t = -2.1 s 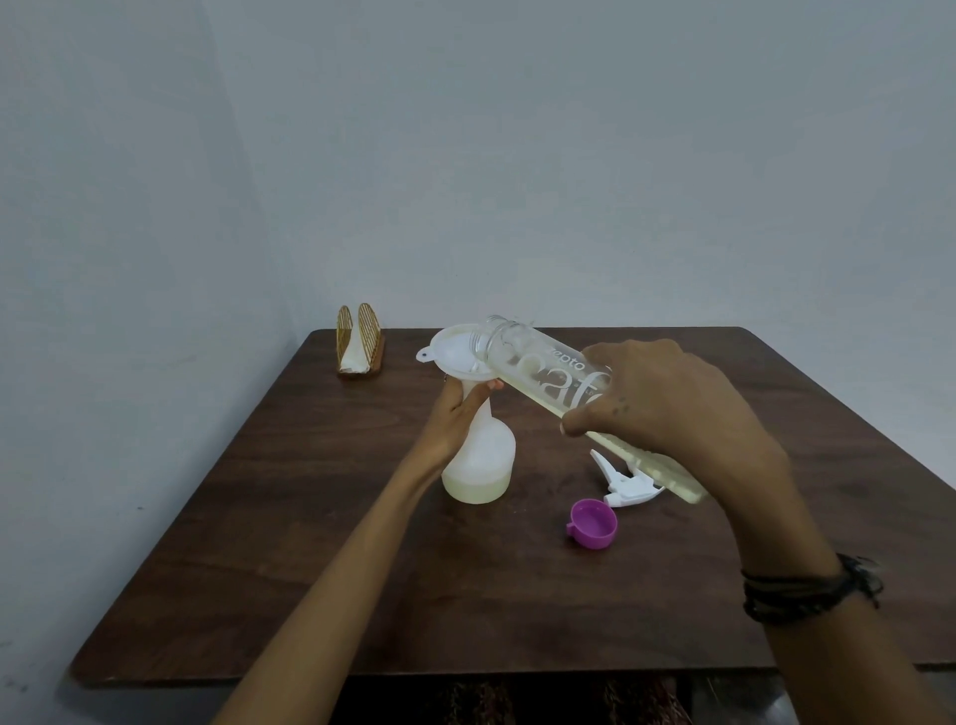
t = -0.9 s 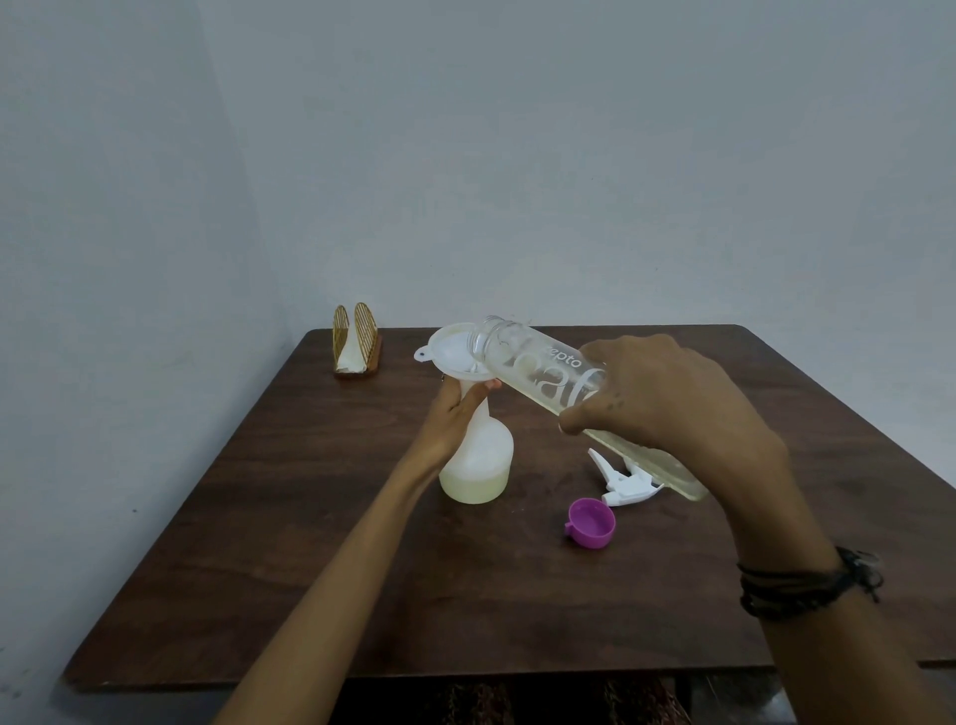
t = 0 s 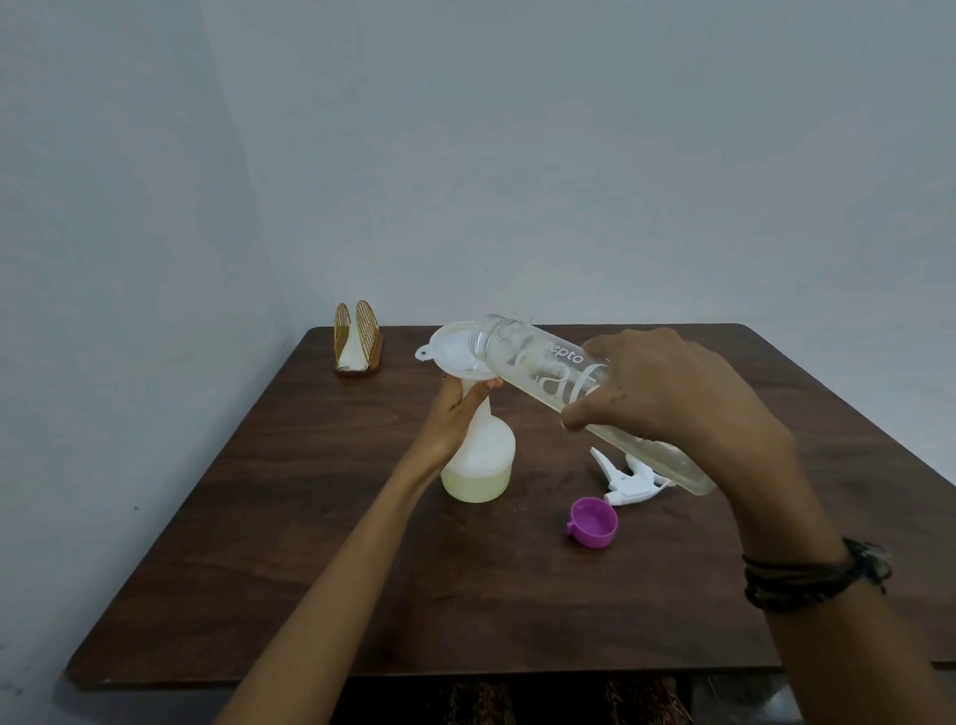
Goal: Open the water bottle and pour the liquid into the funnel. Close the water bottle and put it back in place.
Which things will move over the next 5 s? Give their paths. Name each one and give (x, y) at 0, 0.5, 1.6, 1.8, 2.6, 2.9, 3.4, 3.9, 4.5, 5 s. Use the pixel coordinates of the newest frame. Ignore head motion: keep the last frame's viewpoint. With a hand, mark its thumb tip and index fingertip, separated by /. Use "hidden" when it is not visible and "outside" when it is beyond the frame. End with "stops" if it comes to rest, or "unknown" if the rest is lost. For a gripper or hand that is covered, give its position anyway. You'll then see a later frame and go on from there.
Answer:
clear water bottle with white lettering: (577, 392) (577, 395) (559, 435) (548, 449) (529, 462) (527, 462) (526, 462) (525, 464) stops
purple bottle cap: (593, 522) (593, 522) (593, 522) (592, 520) (589, 515) (588, 514) (601, 442) (541, 379) (533, 392) (536, 404)
left hand: (490, 378)/(495, 356) (492, 378)/(499, 360) (499, 388)/(490, 372) (455, 410)/(419, 379) (546, 543)/(524, 484) (538, 546)/(522, 488) (546, 545)/(523, 485) (542, 548)/(522, 487) (535, 547)/(521, 488) (533, 548)/(524, 490)
right hand: (552, 407)/(577, 371) (553, 406)/(575, 365) (517, 475)/(554, 433) (510, 493)/(543, 448) (532, 526)/(519, 458) (565, 521)/(566, 478) (590, 409)/(598, 378) (524, 382)/(561, 352) (547, 396)/(551, 378) (539, 415)/(536, 383)

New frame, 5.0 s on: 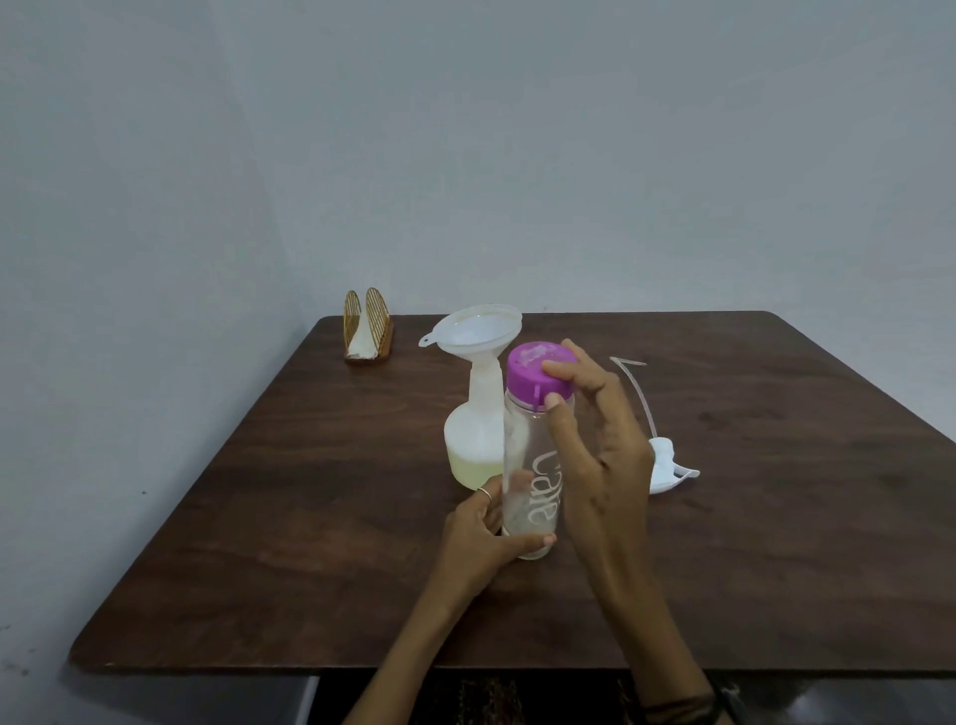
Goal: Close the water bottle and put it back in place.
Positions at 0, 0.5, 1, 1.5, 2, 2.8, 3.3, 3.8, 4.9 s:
clear water bottle with white lettering: (533, 460) (536, 458) (533, 460) (534, 459) (533, 457) (536, 461) (538, 460) (485, 458) (361, 367)
purple bottle cap: (539, 372) (542, 366) (542, 369) (541, 369) (541, 366) (544, 372) (545, 377) (485, 364) (349, 294)
left hand: (544, 541)/(534, 480) (544, 540)/(533, 479) (542, 539)/(533, 480) (542, 539)/(530, 479) (544, 537)/(531, 476) (547, 543)/(535, 480) (554, 546)/(536, 480) (514, 543)/(489, 474) (382, 411)/(374, 385)
right hand: (547, 396)/(545, 362) (581, 380)/(615, 363) (553, 385)/(597, 344) (543, 384)/(606, 322) (517, 384)/(590, 340) (516, 386)/(569, 332) (499, 453)/(557, 367) (470, 484)/(497, 420) (355, 411)/(384, 389)

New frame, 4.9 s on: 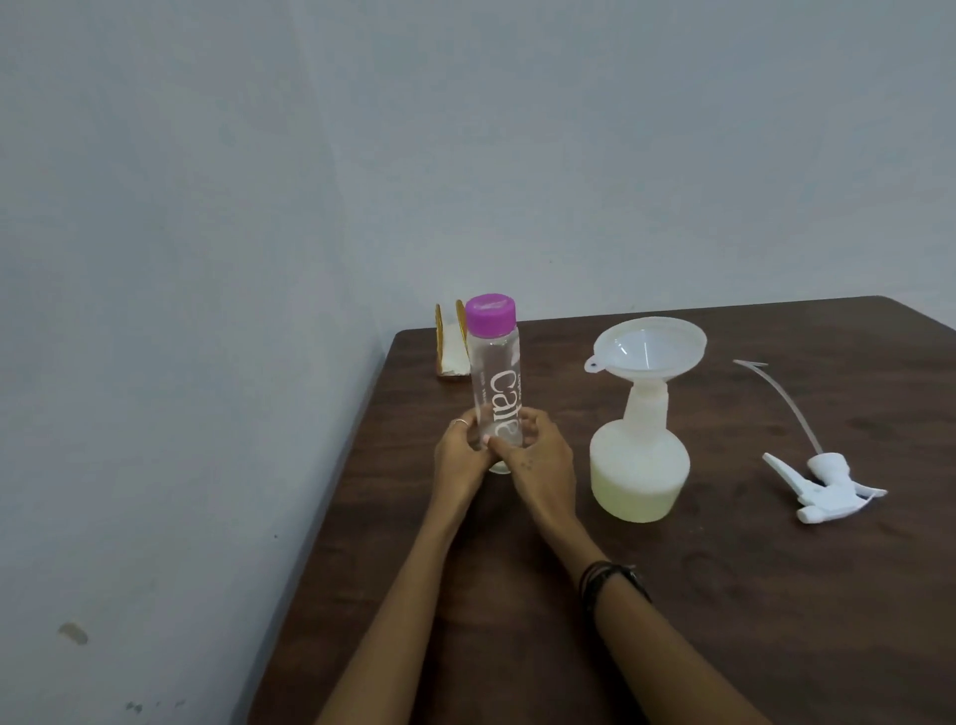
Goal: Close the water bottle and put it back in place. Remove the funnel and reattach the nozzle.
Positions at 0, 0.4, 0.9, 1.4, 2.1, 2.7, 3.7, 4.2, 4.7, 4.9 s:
clear water bottle with white lettering: (497, 392) (499, 348) (513, 315) (519, 296) stops
purple bottle cap: (490, 314) (493, 282) (509, 252) (518, 237) stops
white plastic funnel: (650, 350) (650, 350) (650, 350) (650, 350) (650, 350) (650, 350) (657, 342) (710, 317) (730, 335) (739, 350)
left hand: (508, 434)/(491, 406) (497, 414)/(491, 396) (509, 406)/(503, 376) (510, 394)/(506, 372) (504, 432)/(505, 429) (594, 510)/(580, 471) (669, 435)/(614, 406) (673, 437)/(606, 404) (649, 420)/(596, 383) (675, 446)/(610, 396)
right hand: (485, 437)/(508, 411) (490, 390)/(516, 372) (507, 349)/(534, 333) (515, 330)/(542, 319) (496, 398)/(508, 383) (600, 479)/(595, 492) (653, 376)/(670, 345) (703, 353)/(723, 329) (732, 367)/(732, 323) (767, 366)/(742, 343)

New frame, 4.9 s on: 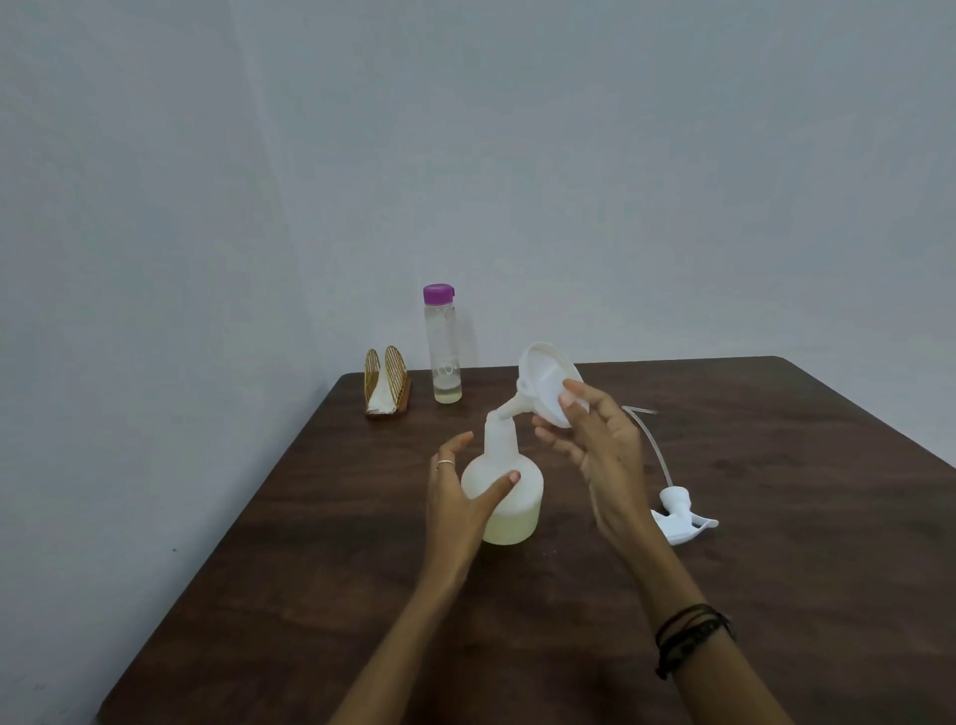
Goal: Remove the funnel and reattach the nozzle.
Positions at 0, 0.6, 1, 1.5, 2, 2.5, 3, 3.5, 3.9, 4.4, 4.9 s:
white plastic funnel: (547, 386) (581, 411) (564, 413) (524, 399) (505, 395) (500, 385) stops
white spray nozzle with tube: (678, 522) (678, 522) (678, 522) (678, 522) (678, 522) (678, 522) (678, 522) (678, 522) (678, 522) (673, 504) (601, 527)
left hand: (516, 470)/(471, 427) (534, 483)/(486, 438) (452, 423)/(474, 427) (509, 397)/(506, 407) (509, 411)/(485, 388) (500, 394)/(477, 375) (491, 413)/(485, 399) (460, 471)/(468, 468) (516, 528)/(473, 452) (536, 512)/(482, 447) (535, 514)/(480, 448)
right hand: (560, 398)/(561, 382) (571, 430)/(575, 399) (608, 392)/(559, 396) (520, 387)/(527, 378) (508, 422)/(513, 373) (510, 403)/(514, 373) (514, 415)/(525, 380) (533, 467)/(523, 448) (555, 511)/(528, 473) (602, 527)/(629, 483) (565, 544)/(599, 504)

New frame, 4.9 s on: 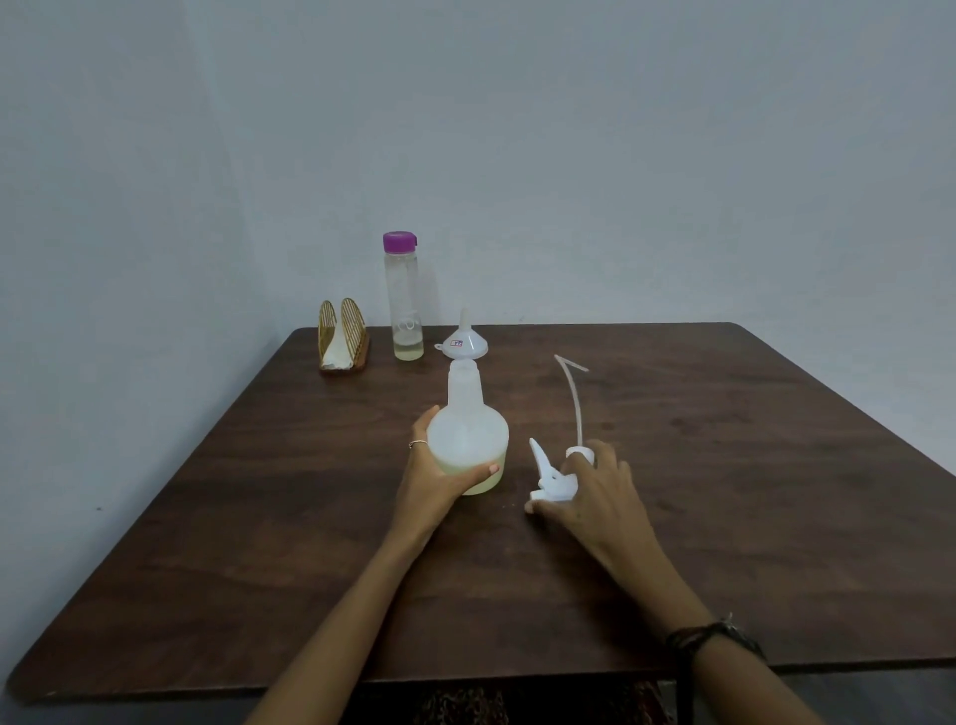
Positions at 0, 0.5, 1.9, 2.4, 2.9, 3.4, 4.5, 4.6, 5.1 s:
white spray nozzle with tube: (560, 481) (578, 379) (603, 359) (603, 360) (491, 299) (449, 290) (445, 328) (448, 324) (435, 328)
right hand: (524, 497)/(560, 459) (576, 400)/(576, 365) (611, 380)/(601, 334) (619, 372)/(607, 337) (501, 310)/(499, 301) (457, 289)/(456, 289) (446, 330)/(454, 336) (452, 331)/(452, 306) (444, 329)/(414, 306)

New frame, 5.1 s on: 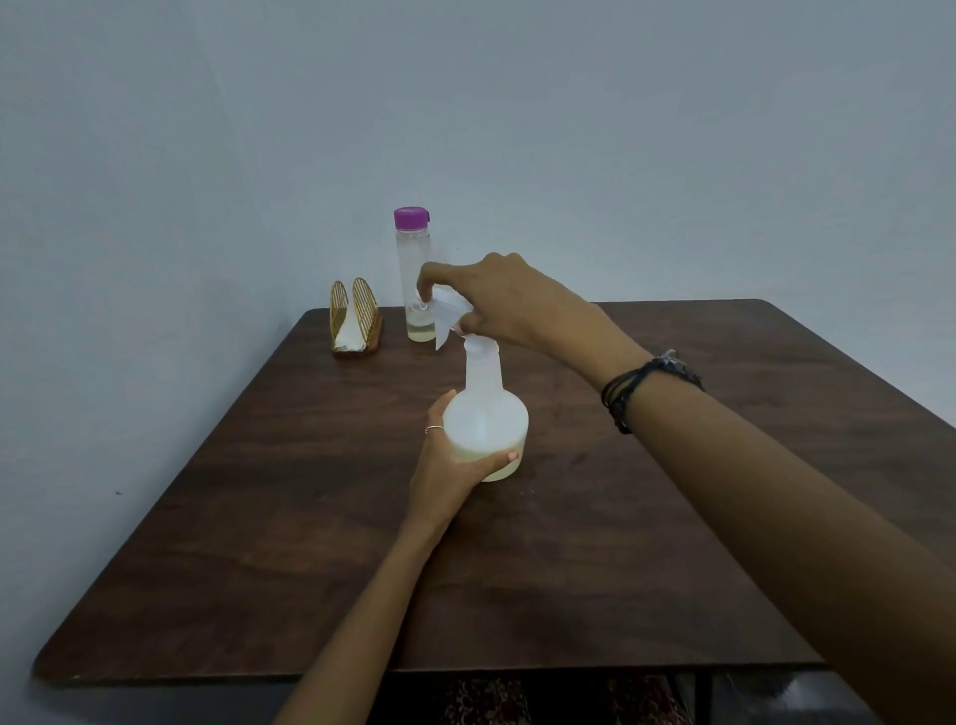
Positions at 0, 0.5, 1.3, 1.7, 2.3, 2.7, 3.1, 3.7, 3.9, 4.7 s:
white spray nozzle with tube: (451, 309) (467, 316) (485, 335) (488, 320) (460, 309) (474, 310) (471, 310) (485, 312) (473, 324) (459, 315)
right hand: (461, 310)/(429, 286) (478, 312)/(437, 317) (452, 305)/(493, 295) (469, 301)/(477, 304) (478, 321)/(504, 327) (472, 317)/(487, 334) (465, 328)/(472, 274) (490, 304)/(506, 300) (498, 335)/(478, 322) (465, 325)/(471, 305)

